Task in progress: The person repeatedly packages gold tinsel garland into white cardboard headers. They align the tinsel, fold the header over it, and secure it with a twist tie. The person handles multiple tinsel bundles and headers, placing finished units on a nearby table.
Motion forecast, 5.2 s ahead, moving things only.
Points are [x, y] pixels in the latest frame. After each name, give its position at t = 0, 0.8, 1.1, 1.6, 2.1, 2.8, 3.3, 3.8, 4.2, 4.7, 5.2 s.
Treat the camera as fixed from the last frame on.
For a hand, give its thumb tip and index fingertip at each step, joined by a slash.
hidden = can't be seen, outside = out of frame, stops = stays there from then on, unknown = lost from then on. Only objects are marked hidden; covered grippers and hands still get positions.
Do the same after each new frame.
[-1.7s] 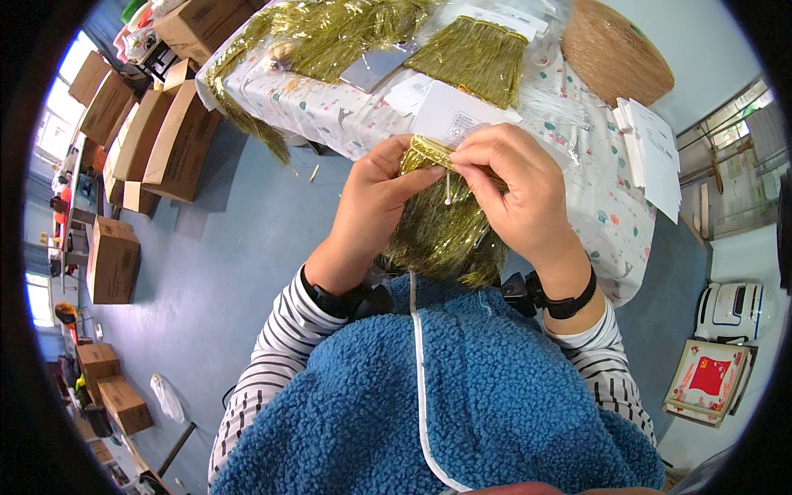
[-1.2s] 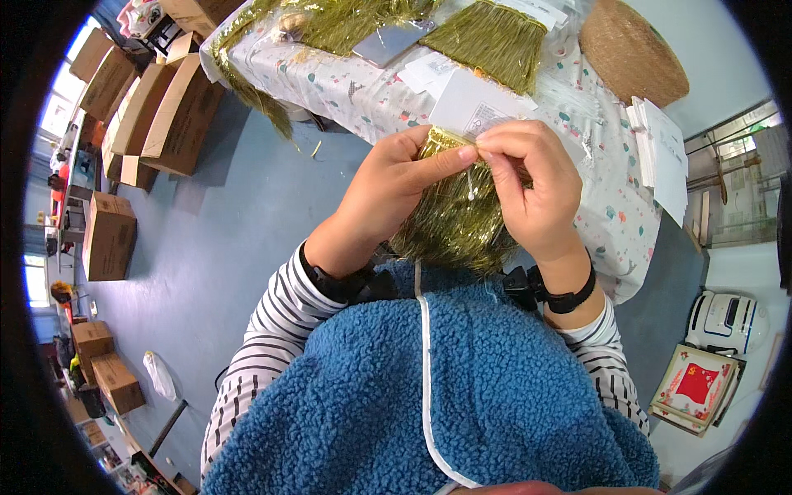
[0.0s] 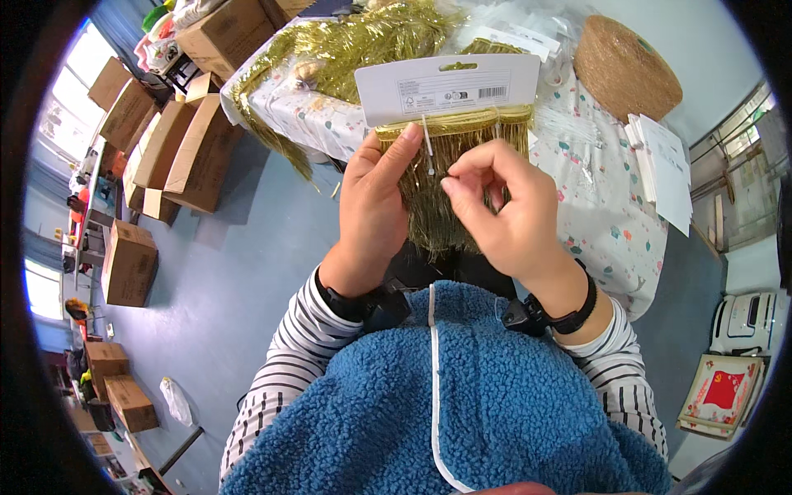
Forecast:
gold tinsel bundle on white header card: [450, 142] [449, 160] [448, 159] [453, 162] [467, 132] [476, 129] [487, 137] stops
white plastic tie: [428, 142] [441, 155] [439, 154] [447, 158] [472, 121] [487, 140] [495, 144] [486, 147] [502, 145] stops
left hand: [412, 128]/[429, 115] [419, 142]/[430, 127] [419, 140]/[430, 126] [424, 142]/[435, 131] [448, 108]/[458, 100] [469, 126]/[463, 106] [480, 144]/[471, 114] [477, 147]/[468, 119] stops
right hand: [449, 191]/[453, 180] [468, 180]/[475, 175] [496, 186]/[488, 179] [451, 192]/[456, 181] [465, 142]/[479, 133] [509, 143]/[492, 142] [506, 161]/[487, 165] [499, 165]/[486, 161] [510, 167]/[502, 157] [504, 171]/[499, 158] [500, 167]/[496, 159]

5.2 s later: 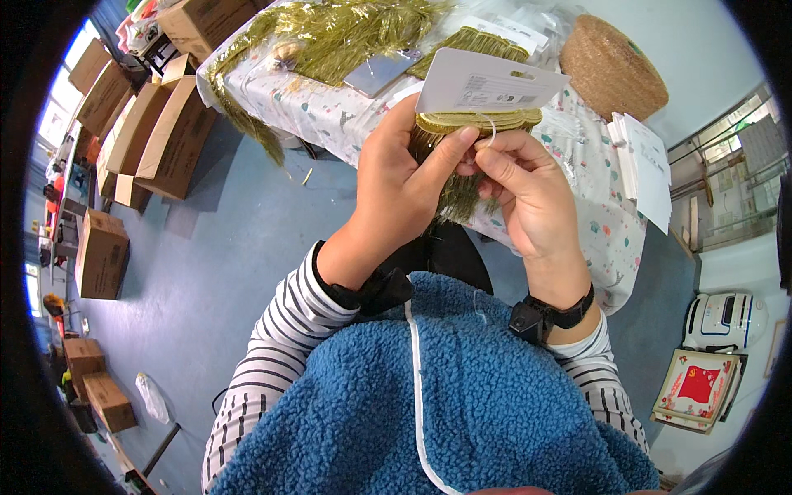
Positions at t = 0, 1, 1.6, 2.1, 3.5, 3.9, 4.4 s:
gold tinsel bundle on white header card: [474, 124] [473, 123] [474, 127] [476, 134] [486, 141] [489, 135] [493, 122]
white plastic tie: [491, 131] [495, 128] [485, 140] [486, 156] [490, 146] [476, 150] [469, 139]
left hand: [467, 132]/[460, 106] [469, 134]/[458, 109] [467, 136]/[457, 110] [470, 137]/[457, 108] [476, 156]/[462, 122] [467, 159]/[455, 120] [486, 173]/[453, 127]
right hand: [488, 154]/[484, 145] [494, 149]/[492, 145] [478, 170]/[486, 156] [493, 185]/[502, 157] [483, 157]/[481, 157] [473, 172]/[472, 159] [480, 173]/[479, 161]

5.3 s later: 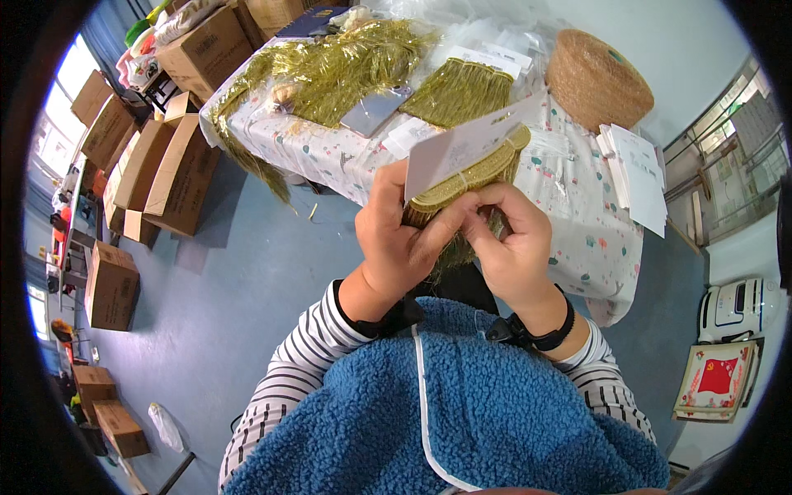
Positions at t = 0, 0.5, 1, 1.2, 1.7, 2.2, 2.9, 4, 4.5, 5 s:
gold tinsel bundle on white header card: [468, 179] [459, 178] [456, 173] [453, 174] [452, 185] [465, 200] [451, 207] [471, 101] [461, 87] [461, 87]
white plastic tie: [465, 183] [448, 186] [446, 188] [442, 194] [429, 209] [435, 221] hidden hidden hidden hidden
long loose gold tinsel garland: [340, 67] [340, 67] [340, 67] [340, 67] [340, 67] [340, 67] [340, 67] [340, 67] [351, 69] [371, 75]
left hand: [469, 201]/[428, 161] [449, 197]/[414, 165] [445, 177]/[422, 146] [444, 176]/[420, 148] [420, 157]/[418, 138] [437, 185]/[427, 148] [429, 201]/[417, 158] [344, 65]/[340, 57] [313, 51]/[311, 53] [339, 56]/[344, 54]
right hand: [463, 210]/[465, 204] [454, 217]/[456, 214] [454, 208]/[456, 203] [455, 208]/[458, 203] [509, 180]/[525, 154] [508, 180]/[500, 158] [501, 183]/[485, 166] [504, 71]/[502, 69] [556, 131]/[553, 114] [564, 147]/[557, 133]

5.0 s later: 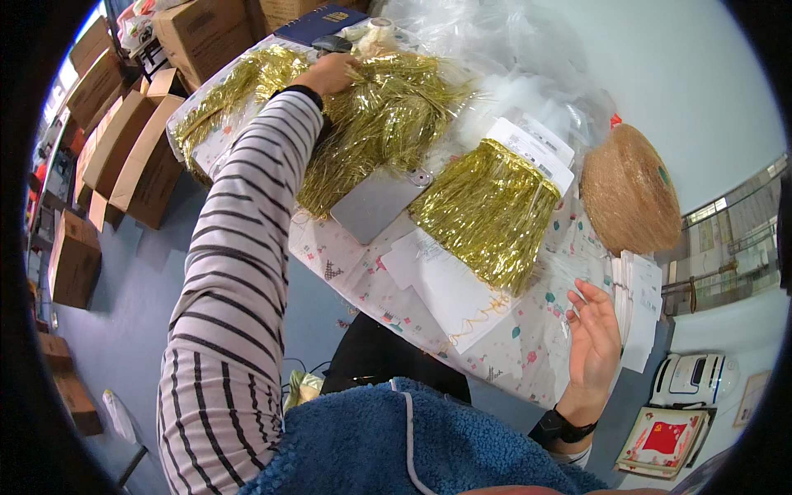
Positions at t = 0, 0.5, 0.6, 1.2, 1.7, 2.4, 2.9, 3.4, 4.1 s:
gold tinsel bundle on white header card: [493, 208] [493, 208] [493, 208] [493, 208] [493, 208] [493, 208] [493, 208] [491, 199] [471, 234]
long loose gold tinsel garland: [377, 118] [321, 152] [290, 253] [342, 309] [266, 408] [319, 319] [310, 253] [318, 207] [282, 239]
left hand: [343, 76]/[350, 74] [334, 40]/[333, 28] [350, 91]/[353, 68] [375, 351]/[377, 334] [219, 333]/[199, 322] [175, 361]/[180, 365] [211, 365]/[209, 364] [228, 353]/[224, 353] [301, 287]/[300, 286]
right hand: [589, 308]/[586, 283] [547, 346]/[545, 320] [519, 355]/[511, 335] [438, 287]/[427, 293] [515, 218]/[503, 210] [475, 79]/[472, 79] [282, 241]/[287, 227] [509, 146]/[548, 125] [513, 179]/[524, 155]

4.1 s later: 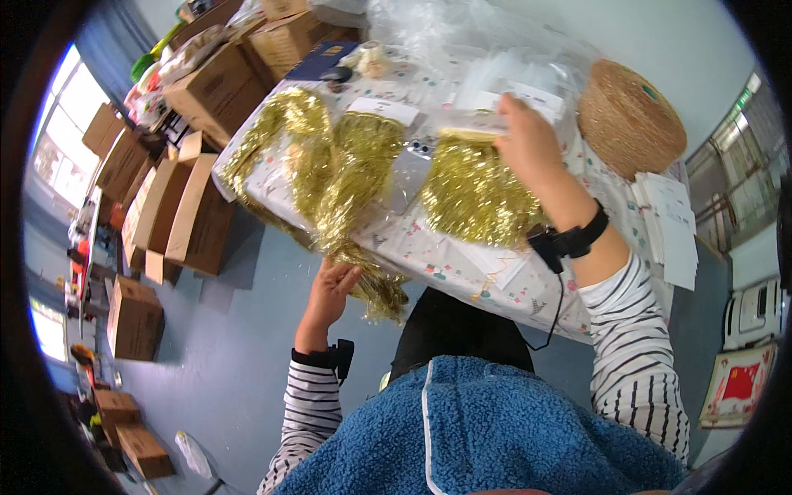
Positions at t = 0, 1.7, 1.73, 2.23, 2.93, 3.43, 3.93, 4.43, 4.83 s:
gold tinsel bundle on white header card: [478, 179] [494, 161] stops
long loose gold tinsel garland: [332, 223] [312, 302] [314, 306] [305, 342] [351, 329] [337, 322] [350, 341] [331, 351] [364, 374]
white cardboard header card: [673, 228] [670, 208] [671, 208] [709, 196] [396, 362] [390, 339] [393, 328] [397, 328] [394, 340]
left hand: [356, 271]/[356, 272] [234, 323]/[247, 314] [230, 325]/[243, 315] [214, 326]/[233, 306] [309, 276]/[334, 255] [295, 285]/[313, 267] [381, 355]/[377, 346] [408, 356]/[414, 334] [377, 342]/[382, 331]
right hand: [506, 132]/[506, 110] [684, 217]/[686, 215] [688, 216]/[689, 214] [733, 236]/[733, 222] [383, 326]/[370, 320] [417, 300]/[404, 298] [423, 292]/[406, 289] [424, 295]/[402, 292] [435, 299]/[425, 296]

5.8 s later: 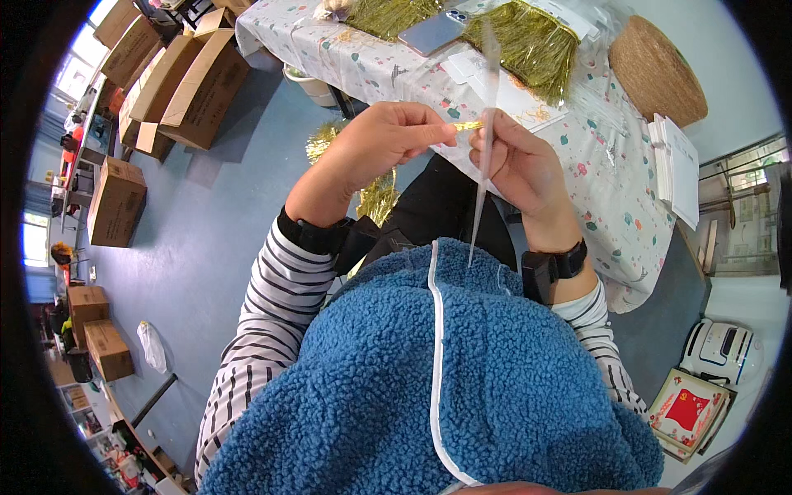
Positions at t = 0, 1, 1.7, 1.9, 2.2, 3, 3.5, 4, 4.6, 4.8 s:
long loose gold tinsel garland: [375, 192] [338, 147] [328, 144] [332, 144] stops
white cardboard header card: [485, 142] [482, 128] [455, 109] [459, 117] [465, 129] [463, 130] [465, 128] [453, 141] [460, 141] [453, 146]
left hand: [454, 130]/[450, 144] [448, 112]/[434, 125] [407, 104]/[409, 106] [419, 118]/[422, 114] [436, 132]/[438, 118] [430, 125]/[433, 120] [432, 136]/[430, 125] [444, 143]/[432, 118] [436, 149]/[434, 137] [437, 148]/[429, 132]
right hand: [501, 114]/[481, 111] [482, 117]/[437, 126] [536, 105]/[517, 103] [547, 101]/[550, 93] [471, 119]/[488, 104] [489, 116]/[515, 100] [485, 122]/[508, 99] [468, 132]/[489, 110] [479, 129]/[496, 104] [471, 131]/[487, 111]

